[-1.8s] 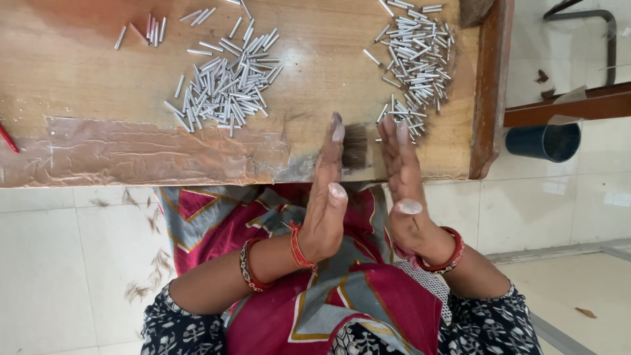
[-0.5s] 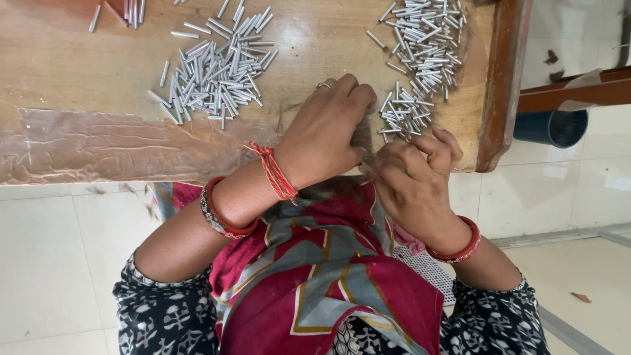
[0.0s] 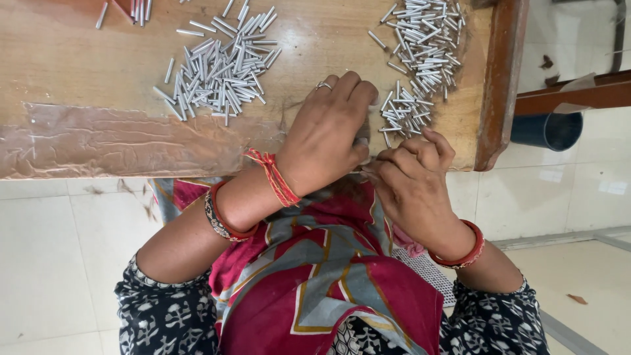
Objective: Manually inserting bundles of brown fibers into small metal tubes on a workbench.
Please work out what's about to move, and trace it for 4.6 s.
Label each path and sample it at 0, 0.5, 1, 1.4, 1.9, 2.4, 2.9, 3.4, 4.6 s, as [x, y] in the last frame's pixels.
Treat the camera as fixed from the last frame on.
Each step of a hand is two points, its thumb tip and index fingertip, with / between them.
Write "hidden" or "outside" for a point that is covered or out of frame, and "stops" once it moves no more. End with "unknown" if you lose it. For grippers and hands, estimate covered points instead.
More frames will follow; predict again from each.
small metal tube: hidden hidden hidden hidden hidden hidden hidden [354, 161] [359, 183]
left hand: [359, 144]/[367, 102] [333, 166]/[327, 152] [351, 186]/[347, 178] [356, 192]/[359, 190] [234, 97]/[235, 78] [241, 119]/[244, 101] [301, 96]/[299, 96] [335, 173]/[369, 148] [345, 178]/[342, 168]
right hand: [371, 178]/[371, 170] [366, 177]/[363, 168] [364, 192]/[367, 173] [380, 196]/[369, 187] [381, 185]/[376, 175] [375, 185]/[372, 175] [378, 185]/[373, 174] [381, 182]/[375, 171] [371, 189]/[366, 176]

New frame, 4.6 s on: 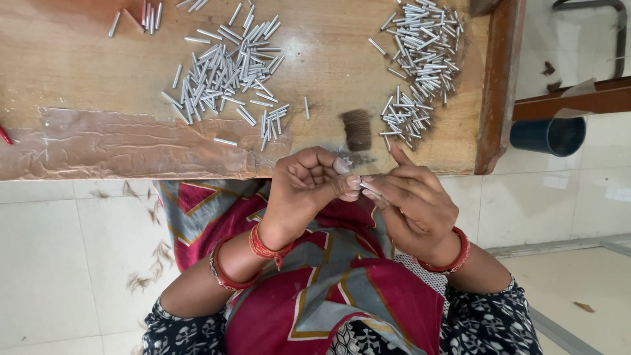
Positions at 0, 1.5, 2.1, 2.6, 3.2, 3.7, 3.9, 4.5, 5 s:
small metal tube: [363, 183] [392, 149] [385, 132] stops
small metal tube: [307, 107] [307, 107] [307, 107] [307, 107] [307, 107] [307, 107] [307, 107] [307, 107] [341, 121]
left hand: [349, 180]/[346, 169] [360, 156]/[356, 139] [353, 144]/[357, 128] [351, 151]/[358, 120] [352, 144]/[346, 120] [349, 190]/[342, 179] [351, 189]/[347, 183] [343, 170]/[339, 162] [329, 130]/[329, 115]
right hand: [374, 189]/[369, 177] [410, 159]/[407, 147] [390, 174]/[367, 164] [366, 168]/[366, 162] [372, 178]/[364, 167] [365, 195]/[363, 186] [369, 195]/[369, 185] [384, 194]/[373, 182] [387, 193]/[379, 182]

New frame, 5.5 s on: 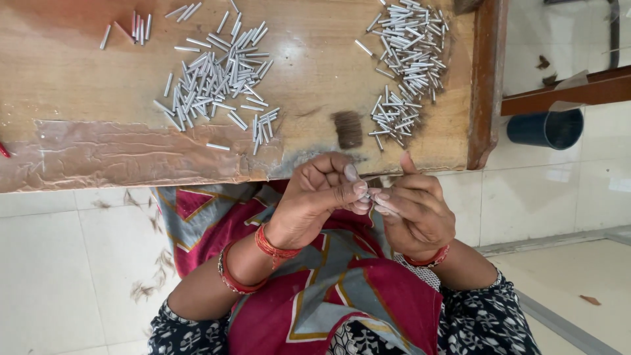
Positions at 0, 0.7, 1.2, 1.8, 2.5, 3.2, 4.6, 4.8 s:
flat bundle of brown fibers: [347, 129] [347, 129] [347, 129] [347, 129] [352, 140] [357, 142] [345, 125] [345, 125]
left hand: [353, 186]/[351, 177] [349, 181]/[344, 171] [354, 188]/[348, 181] [357, 191]/[353, 185] [353, 146]/[352, 137] [350, 152]/[355, 123] [349, 193]/[343, 183] [355, 194]/[351, 192]
right hand: [378, 202]/[379, 194] [371, 190]/[370, 178] [372, 203]/[367, 184] [376, 201]/[370, 187] [386, 171]/[362, 161] [371, 171]/[367, 164] [367, 195]/[365, 188] [362, 203]/[362, 179]

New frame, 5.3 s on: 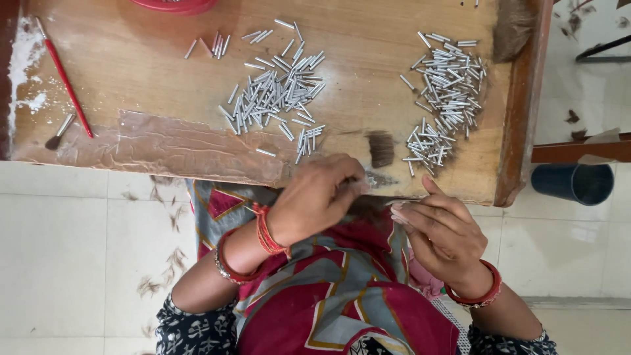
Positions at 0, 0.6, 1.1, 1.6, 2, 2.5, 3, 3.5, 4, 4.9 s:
flat bundle of brown fibers: [381, 149] [381, 149] [381, 149] [381, 149] [381, 149] [381, 149] [381, 149] [381, 149] [383, 154] [385, 164]
small metal tube: [265, 152] [326, 177] [382, 199] [397, 217] [393, 213] [391, 209] [391, 213] [390, 222] hidden hidden
left hand: [359, 187]/[358, 181] [269, 149]/[273, 145] [376, 204]/[388, 194] [383, 208]/[384, 202] [378, 205]/[379, 200] [375, 205]/[375, 193] [378, 212]/[375, 200] [377, 217]/[374, 209] [382, 154]/[385, 138] [378, 171]/[386, 148]
right hand: [403, 216]/[398, 206] [406, 211]/[404, 202] [405, 213]/[404, 207] [402, 224]/[405, 216] [397, 218]/[399, 207] [401, 216]/[399, 202] [398, 222]/[395, 203] [399, 230]/[394, 213] [423, 194]/[400, 180] [391, 190]/[389, 185]

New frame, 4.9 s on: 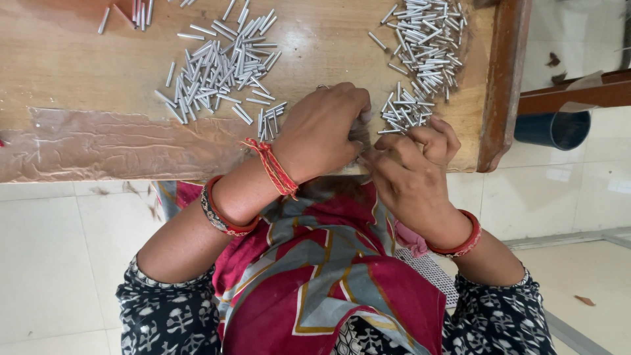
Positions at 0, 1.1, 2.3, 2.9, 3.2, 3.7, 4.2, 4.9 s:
flat bundle of brown fibers: [359, 132] [346, 119] stops
left hand: [352, 141]/[360, 113] [341, 180]/[332, 167] [229, 105]/[230, 103] [349, 185]/[355, 169] [355, 186]/[354, 178] [350, 179]/[344, 168] [351, 185]/[346, 175] [353, 187]/[348, 182]
right hand: [369, 161]/[366, 156] [365, 187]/[364, 177] [383, 183]/[373, 178] [375, 199]/[376, 192] [378, 200]/[380, 193] [371, 189]/[369, 177] [375, 194]/[367, 176] [378, 202]/[370, 186]

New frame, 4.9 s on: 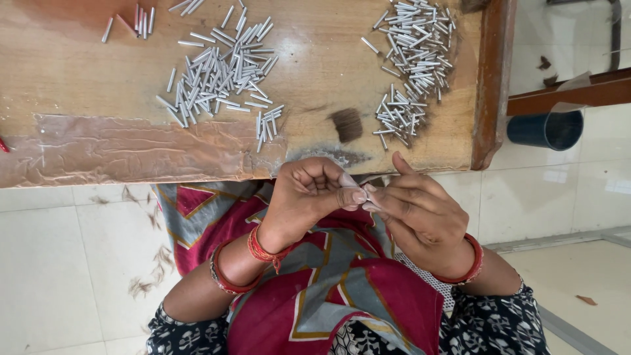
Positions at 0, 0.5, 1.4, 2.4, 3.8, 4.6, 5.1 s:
small metal tube: hidden hidden hidden hidden hidden [346, 168] [368, 199]
left hand: [355, 193]/[350, 188] [360, 190]/[349, 186] [352, 148]/[353, 127] [355, 139]/[349, 118] [349, 193]/[349, 189] [342, 174]/[349, 153] [354, 188]/[352, 179]
right hand: [379, 207]/[371, 191] [386, 202]/[375, 187] [382, 175]/[366, 165] [368, 180]/[362, 167] [379, 196]/[368, 185] [387, 194]/[377, 185] [375, 202]/[376, 195]

